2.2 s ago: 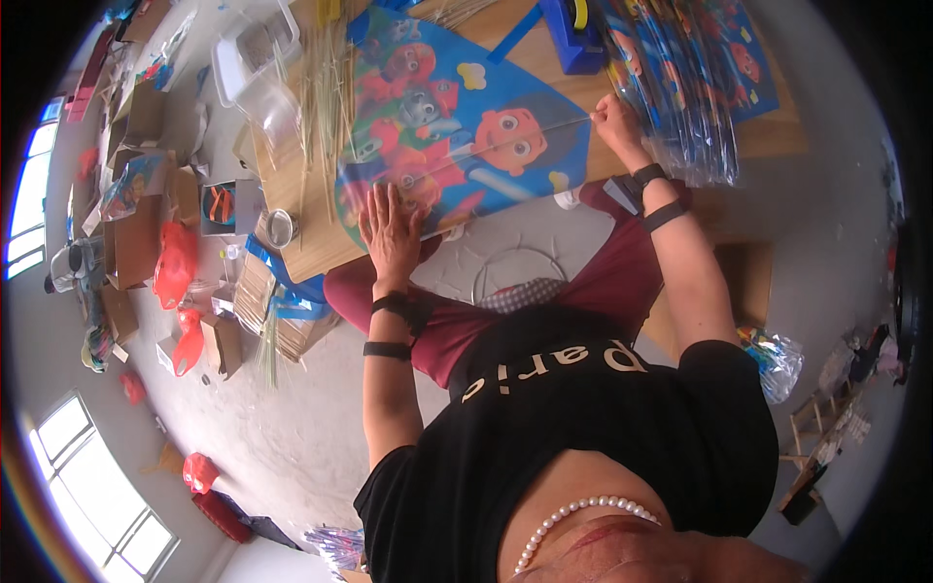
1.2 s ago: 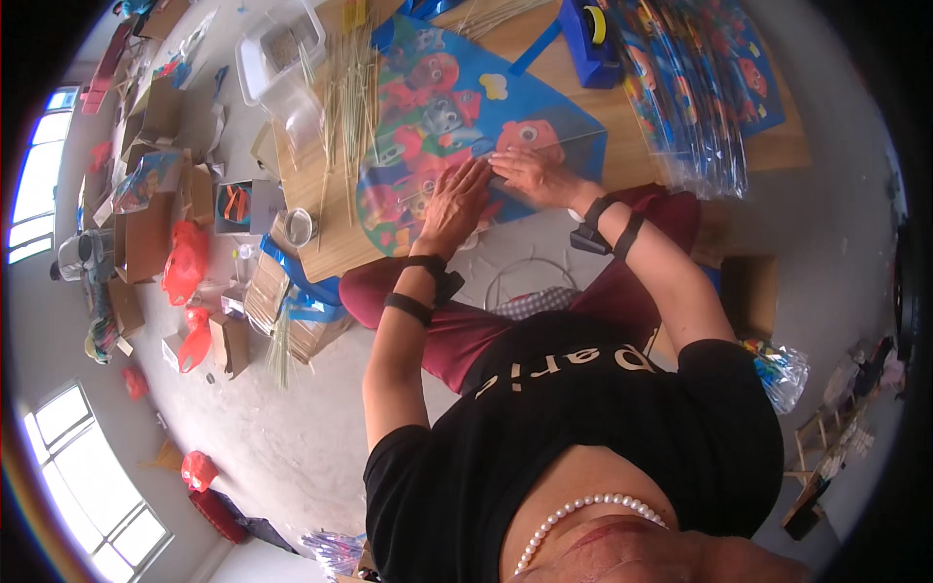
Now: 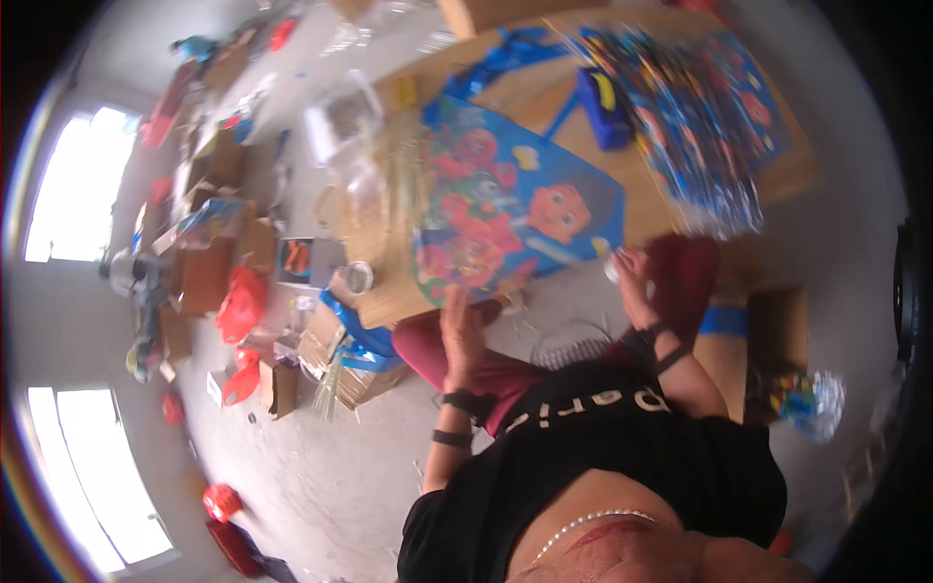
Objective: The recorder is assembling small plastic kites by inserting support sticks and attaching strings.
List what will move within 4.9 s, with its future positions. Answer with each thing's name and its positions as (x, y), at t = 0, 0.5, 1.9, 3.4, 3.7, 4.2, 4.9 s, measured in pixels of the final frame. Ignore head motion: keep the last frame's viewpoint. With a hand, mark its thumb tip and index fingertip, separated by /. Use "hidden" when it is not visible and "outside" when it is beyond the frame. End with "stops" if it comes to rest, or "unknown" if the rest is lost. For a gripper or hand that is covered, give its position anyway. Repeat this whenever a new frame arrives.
blue cartoon-printed plastic kite: (510, 204) (499, 210) (513, 232) (537, 259) (536, 261) (533, 255) (523, 242)
left hand: (473, 312)/(467, 290) (498, 300)/(493, 278) (497, 200)/(500, 170) (503, 143)/(515, 133) (506, 141)/(516, 129) (510, 139)/(519, 131) (494, 159)/(494, 149)
right hand: (615, 255)/(625, 247) (611, 239)/(611, 244) (557, 146)/(547, 113) (526, 109)/(509, 98) (553, 123)/(517, 108) (527, 109)/(532, 98) (605, 94)/(601, 102)

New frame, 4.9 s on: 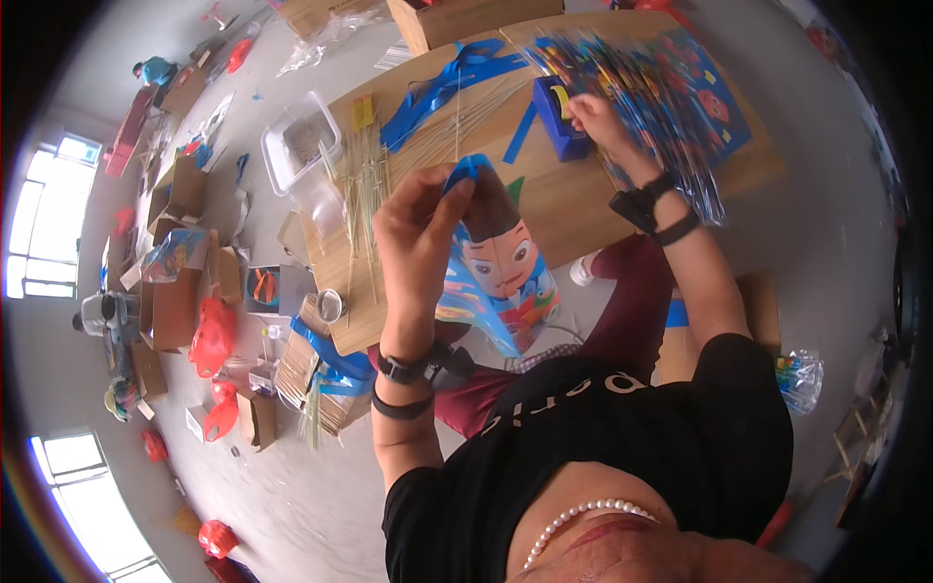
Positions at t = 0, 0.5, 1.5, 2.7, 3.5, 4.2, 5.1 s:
blue cartoon-printed plastic kite: (496, 262) (513, 250) (512, 247) (510, 257) (518, 253) (509, 266) (499, 276)
right hand: (567, 104)/(564, 112) (580, 130)/(584, 135) (575, 124)/(574, 124) (579, 135)/(584, 133) (587, 151)/(595, 120) (511, 149)/(488, 139) (483, 144)/(466, 142)

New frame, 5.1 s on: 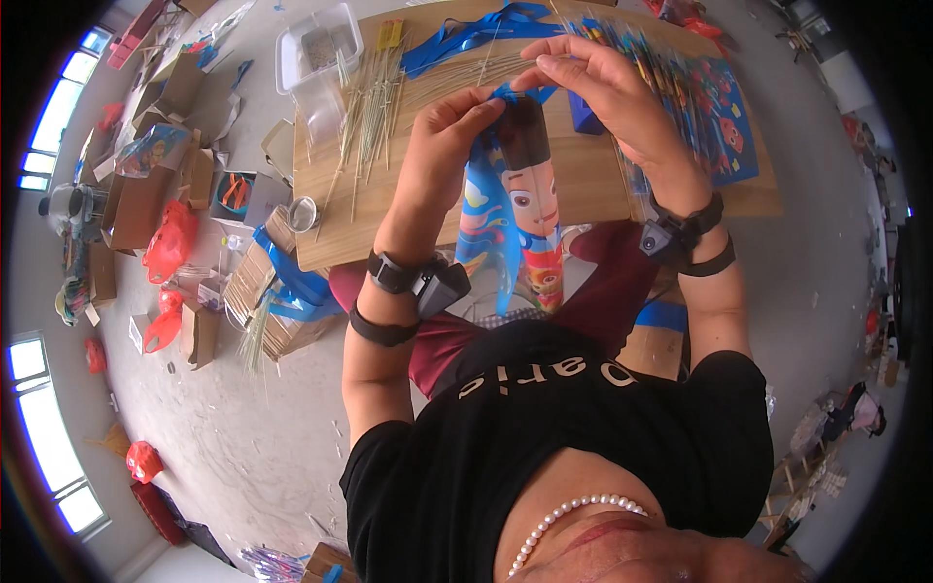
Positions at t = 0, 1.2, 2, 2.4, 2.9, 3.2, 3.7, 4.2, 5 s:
blue cartoon-printed plastic kite: (515, 201) (514, 204) (514, 205) (511, 156) (494, 47) (468, 37) (463, 113) (481, 136) (479, 140)
left hand: (495, 102)/(511, 104) (508, 103)/(511, 107) (514, 106)/(517, 105) (463, 91)/(465, 63) (349, 85)/(362, 49) (366, 115)/(378, 86) (408, 202)/(422, 180) (428, 233)/(429, 208) (384, 154)/(379, 156)
right hand: (546, 64)/(522, 61) (533, 71)/(517, 58) (522, 89)/(521, 79) (563, 20)/(573, 24) outside (655, 28)/(654, 20) (599, 166)/(591, 156) (582, 180)/(579, 168) (518, 195)/(510, 167)

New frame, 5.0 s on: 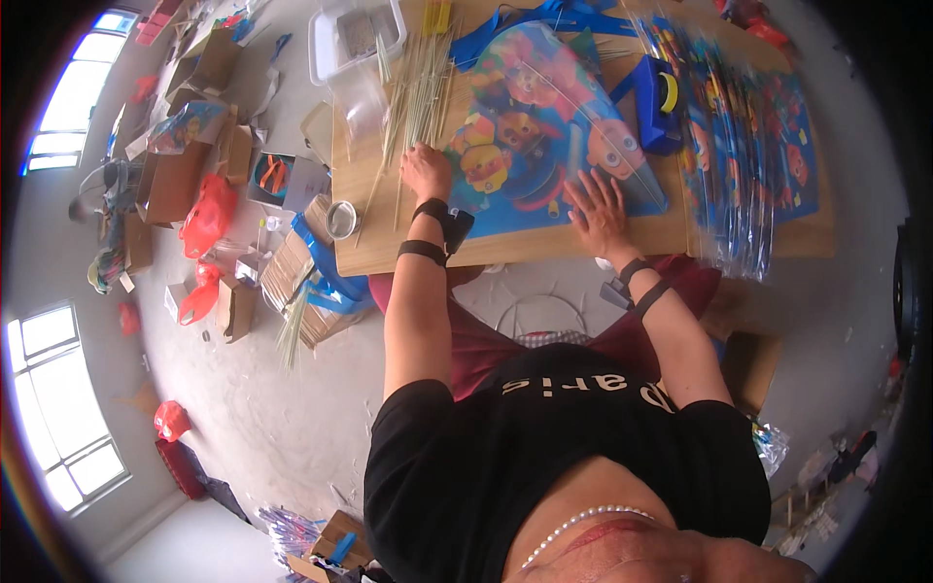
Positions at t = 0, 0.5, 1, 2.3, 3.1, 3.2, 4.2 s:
thin bamboo support stick: hidden (405, 130) (490, 239) (544, 219) stops
left hand: (432, 153)/(426, 153) (406, 167)/(403, 170) (439, 295)/(438, 294) (488, 228)/(489, 224) (494, 227)/(494, 223) stops
right hand: (574, 212)/(569, 181) (573, 210)/(569, 180) (577, 192)/(572, 176) (611, 225)/(613, 209) (604, 233)/(598, 211) stops

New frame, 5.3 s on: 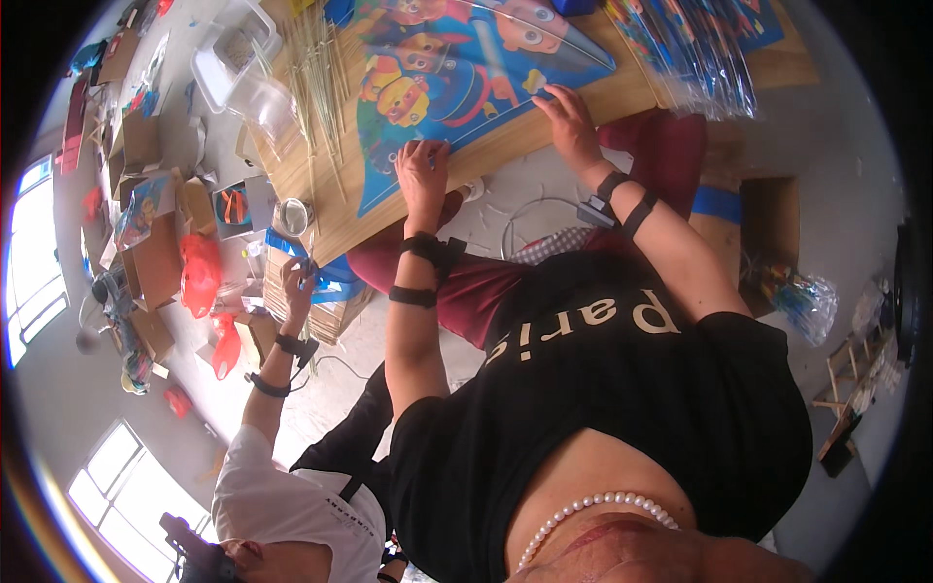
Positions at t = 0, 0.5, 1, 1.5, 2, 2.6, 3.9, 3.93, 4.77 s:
thin bamboo support stick: (488, 121) (485, 125) (483, 124) (483, 128) (457, 141) stops
left hand: (444, 149)/(441, 148) (449, 154)/(441, 142) (458, 157)/(440, 152) (452, 151)/(441, 151) (470, 189)/(469, 184) (402, 203)/(378, 192) (390, 214)/(367, 205) stops
right hand: (555, 115)/(538, 98) (556, 115)/(538, 97) (558, 114)/(539, 95) (559, 115)/(540, 97) (560, 114)/(540, 96) (558, 113)/(540, 96) (558, 113)/(539, 96) (558, 114)/(539, 96) (611, 105)/(600, 74)

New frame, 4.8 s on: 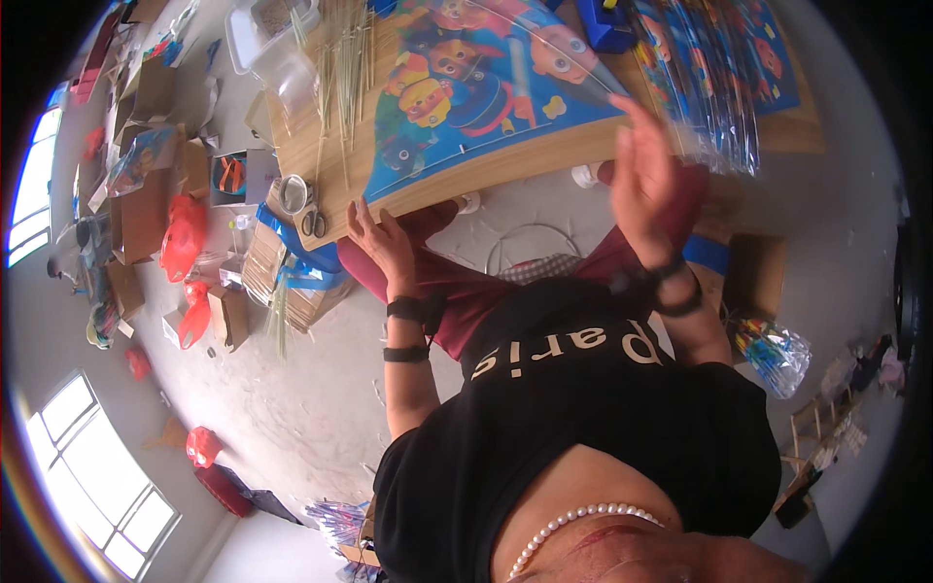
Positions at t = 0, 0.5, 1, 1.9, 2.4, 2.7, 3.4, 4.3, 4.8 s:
blue tape dispenser with yellow roll: (605, 19) (605, 19) (605, 19) outside outside outside stops
left hand: (387, 211)/(364, 196) (501, 163)/(498, 130) (602, 89)/(603, 72) (614, 41)/(616, 46) (614, 46)/(614, 41) (598, 34)/(607, 40) outside (595, 14)/outside (612, 38)/(609, 43)

